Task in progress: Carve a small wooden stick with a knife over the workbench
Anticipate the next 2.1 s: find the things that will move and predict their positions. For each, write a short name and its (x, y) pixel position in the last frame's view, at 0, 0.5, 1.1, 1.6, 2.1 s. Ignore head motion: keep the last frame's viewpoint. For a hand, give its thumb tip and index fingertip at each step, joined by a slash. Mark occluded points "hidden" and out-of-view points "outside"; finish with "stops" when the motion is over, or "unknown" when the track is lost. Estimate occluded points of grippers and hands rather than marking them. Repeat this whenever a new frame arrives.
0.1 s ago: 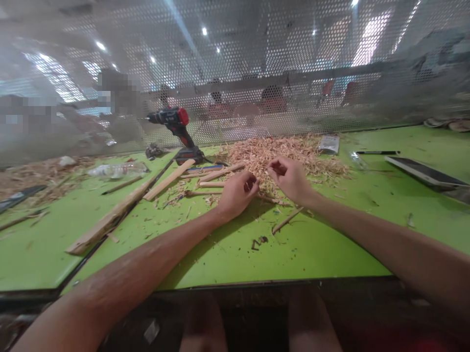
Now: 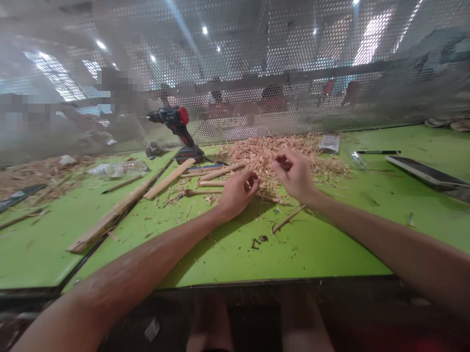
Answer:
left hand: (258, 181)/(257, 184) (257, 179)/(259, 170) (257, 176)/(262, 175) (256, 170)/(258, 174) (257, 175)/(257, 180)
right hand: (273, 166)/(271, 168) (264, 168)/(264, 173) (261, 174)/(259, 180) (263, 173)/(262, 181) (267, 177)/(263, 170)

